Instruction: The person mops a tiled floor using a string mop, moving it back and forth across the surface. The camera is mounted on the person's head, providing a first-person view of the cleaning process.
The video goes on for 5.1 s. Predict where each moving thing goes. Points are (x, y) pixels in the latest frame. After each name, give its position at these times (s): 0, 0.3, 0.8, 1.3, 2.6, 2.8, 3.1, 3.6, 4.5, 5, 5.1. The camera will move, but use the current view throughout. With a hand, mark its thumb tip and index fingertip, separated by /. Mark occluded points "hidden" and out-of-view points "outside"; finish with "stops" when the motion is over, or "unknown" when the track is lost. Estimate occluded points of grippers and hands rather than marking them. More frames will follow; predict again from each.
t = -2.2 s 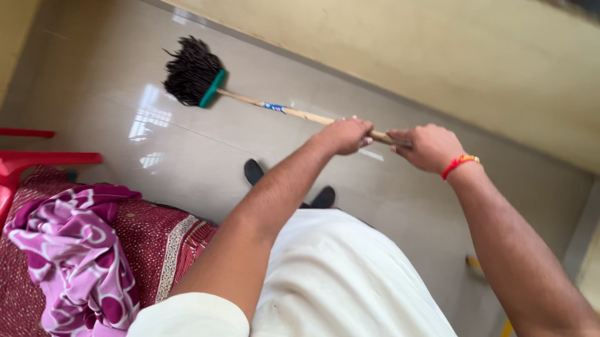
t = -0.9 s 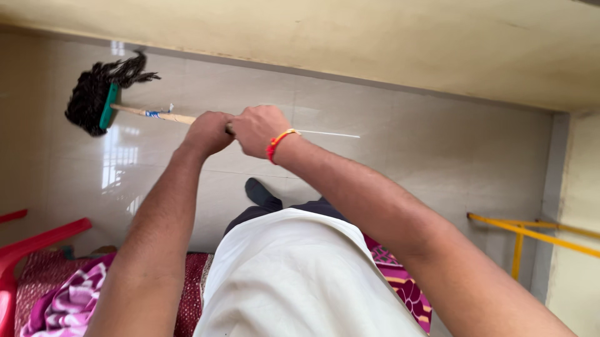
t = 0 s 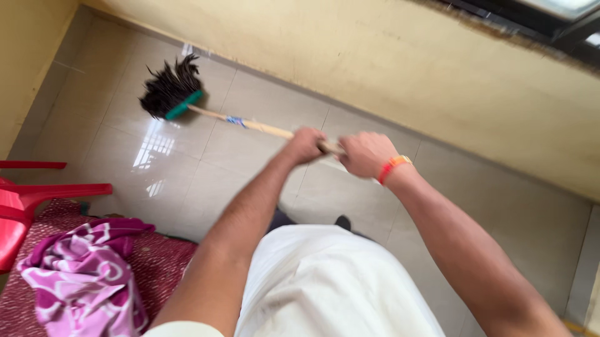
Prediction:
string mop with wooden handle: (234, 121) (287, 139) (321, 138) (284, 117) (134, 64) (166, 89) (225, 129) (276, 158) (243, 161) (189, 148) (168, 139)
left hand: (330, 151)/(324, 145) (392, 180)/(386, 176) (412, 197)/(403, 192) (368, 168)/(364, 166) (223, 80)/(214, 77) (253, 100)/(247, 97) (300, 136)/(294, 132) (347, 168)/(343, 166) (308, 154)/(302, 153) (269, 145)/(261, 145) (253, 139)/(246, 139)
right hand: (340, 156)/(348, 155) (411, 189)/(410, 179) (430, 208)/(430, 202) (381, 177)/(387, 178) (219, 87)/(229, 87) (262, 102)/(267, 99) (323, 143)/(329, 140) (371, 183)/(377, 181) (302, 180)/(315, 174) (247, 163)/(262, 156) (228, 157)/(244, 150)

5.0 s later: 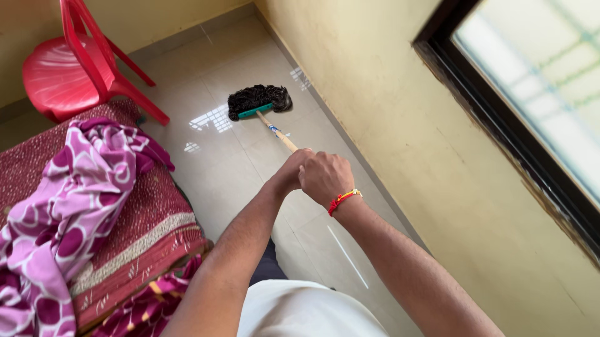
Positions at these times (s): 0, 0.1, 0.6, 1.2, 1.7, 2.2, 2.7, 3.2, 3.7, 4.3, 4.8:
string mop with wooden handle: (273, 128) (264, 112) (241, 62) (257, 89) (293, 144) (297, 147) (276, 143) (281, 158) (331, 231) (390, 276) (389, 268)
left hand: (319, 174)/(314, 170) (312, 162)/(307, 157) (279, 108)/(282, 114) (304, 155)/(303, 154) (340, 192)/(341, 193) (331, 189)/(334, 192) (307, 177)/(309, 179) (316, 197)/(320, 198) (377, 275)/(376, 269) (445, 327)/(449, 324) (422, 310)/(420, 307)
right hand: (304, 170)/(317, 175) (294, 156)/(307, 161) (254, 108)/(265, 112) (300, 153)/(298, 147) (351, 203)/(344, 198) (346, 209)/(337, 201) (315, 194)/(305, 175) (326, 217)/(317, 205) (402, 303)/(389, 291) outside outside

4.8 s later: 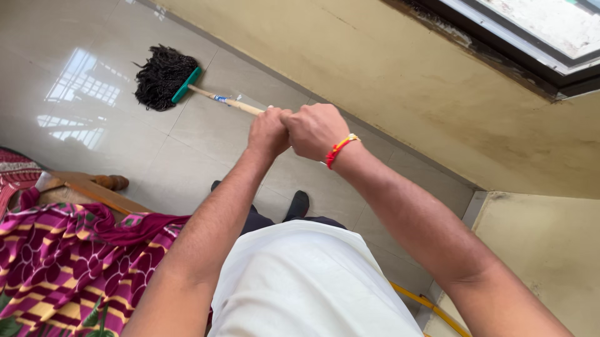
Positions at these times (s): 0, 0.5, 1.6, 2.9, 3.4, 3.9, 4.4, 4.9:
string mop with wooden handle: (220, 98) (207, 82) (112, 12) outside outside outside (105, 48) (185, 92)
left hand: (288, 125)/(286, 124) (270, 111)/(270, 111) (185, 63)/(187, 66) (102, 20)/(107, 24) (103, 17)/(101, 15) (131, 23)/(131, 30) (190, 75)/(192, 81) (266, 109)/(265, 115)
right hand: (297, 129)/(296, 129) (276, 115)/(276, 116) (184, 55)/(182, 54) (85, 11)/(85, 9) outside (84, 7)/(121, 17) (160, 70)/(191, 79) (258, 106)/(287, 119)

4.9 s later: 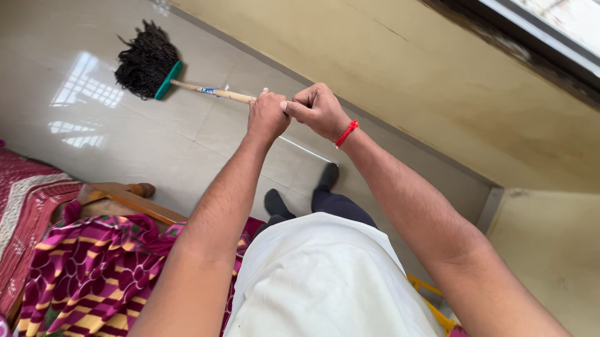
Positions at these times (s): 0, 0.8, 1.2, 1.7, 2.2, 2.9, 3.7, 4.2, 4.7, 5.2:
string mop with wooden handle: (208, 91) (277, 125) (266, 126) (274, 119) (278, 111) (252, 95) (174, 104) (166, 89) (122, 56) (46, 5)
left hand: (286, 107)/(284, 113) (361, 154)/(348, 153) (344, 149)/(336, 148) (360, 153)/(347, 153) (353, 137)/(338, 139) (348, 142)/(338, 143) (249, 133)/(247, 133) (243, 124)/(243, 122) (219, 92)/(217, 93) (155, 56)/(151, 59)
right hand: (285, 106)/(313, 119) (371, 139)/(386, 161) (350, 128)/(374, 146) (363, 142)/(369, 142) (358, 125)/(366, 127) (347, 135)/(357, 137) (225, 146)/(241, 144) (210, 129)/(226, 126) (186, 95)/(203, 95) (110, 54)/(126, 56)

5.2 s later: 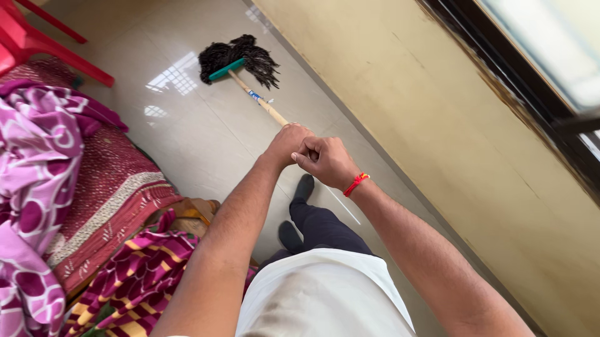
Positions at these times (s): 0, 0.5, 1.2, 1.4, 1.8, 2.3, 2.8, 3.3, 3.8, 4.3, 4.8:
string mop with wooden handle: (254, 95) (194, 31) outside outside outside (218, 41) (263, 95) (241, 60) (209, 10) (212, 22) (257, 81)
left hand: (310, 149)/(304, 149) (240, 90)/(238, 89) (214, 23)/(213, 21) (199, 21)/(198, 20) (217, 52)/(217, 50) (293, 107)/(287, 110) (333, 174)/(325, 172) (300, 138)/(298, 141) (256, 81)/(254, 83) (238, 91)/(246, 85) (303, 142)/(303, 134)
right hand: (296, 158)/(306, 162) (202, 84)/(212, 88) outside outside (175, 25)/(188, 35) (273, 91)/(285, 103) (328, 158)/(338, 178) (287, 110)/(305, 129) (237, 59)/(255, 71) (228, 82)/(245, 94) (312, 131)/(320, 150)

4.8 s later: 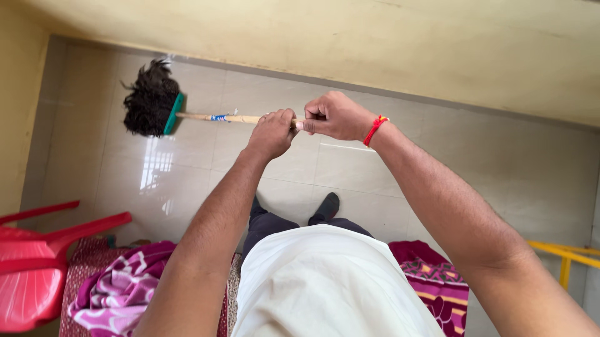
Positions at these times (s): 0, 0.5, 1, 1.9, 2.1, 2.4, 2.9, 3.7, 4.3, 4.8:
string mop with wooden handle: (218, 118) (240, 111) (220, 105) (142, 96) (159, 105) (206, 117) (262, 140) (202, 130) (86, 120) (131, 132)
left hand: (296, 129)/(290, 123) (320, 122)/(314, 116) (301, 122)/(297, 117) (200, 112)/(202, 107) (238, 115)/(229, 109) (295, 122)/(283, 117) (381, 162)/(372, 162) (309, 147)/(303, 152) (186, 131)/(182, 130) (245, 146)/(245, 149)
right hand: (297, 124)/(317, 132) (322, 110)/(338, 121) (301, 105)/(321, 117) (183, 116)/(209, 113) (223, 109)/(247, 111) (298, 94)/(315, 109) (371, 149)/(393, 157) (289, 140)/(313, 148) (127, 132)/(151, 132) (212, 143)/(237, 147)

